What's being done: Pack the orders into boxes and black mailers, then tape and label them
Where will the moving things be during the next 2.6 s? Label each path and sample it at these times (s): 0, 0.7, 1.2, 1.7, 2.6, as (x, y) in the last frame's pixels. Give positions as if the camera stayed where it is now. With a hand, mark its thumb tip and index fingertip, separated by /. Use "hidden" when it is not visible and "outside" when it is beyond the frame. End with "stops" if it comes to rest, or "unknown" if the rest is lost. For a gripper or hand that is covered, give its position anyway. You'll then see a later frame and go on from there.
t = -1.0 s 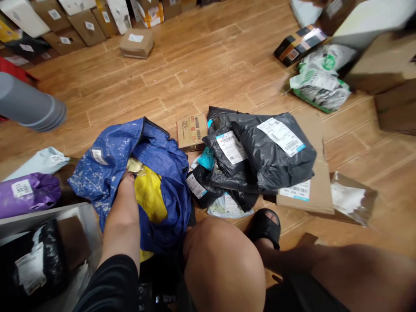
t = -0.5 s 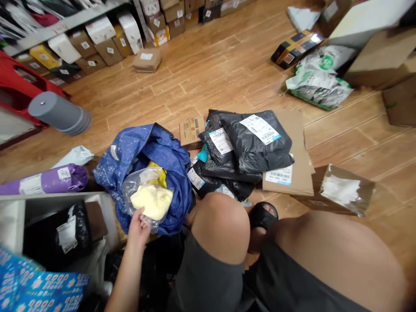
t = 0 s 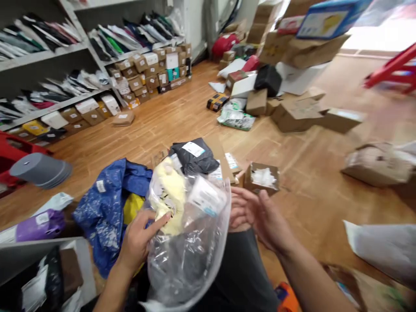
clear zip bag with pale yellow garment: (186, 231) (199, 242) (207, 244) (201, 242) (202, 244)
right hand: (259, 187)/(225, 189) (258, 277)/(251, 260) (255, 300)/(261, 286) outside outside

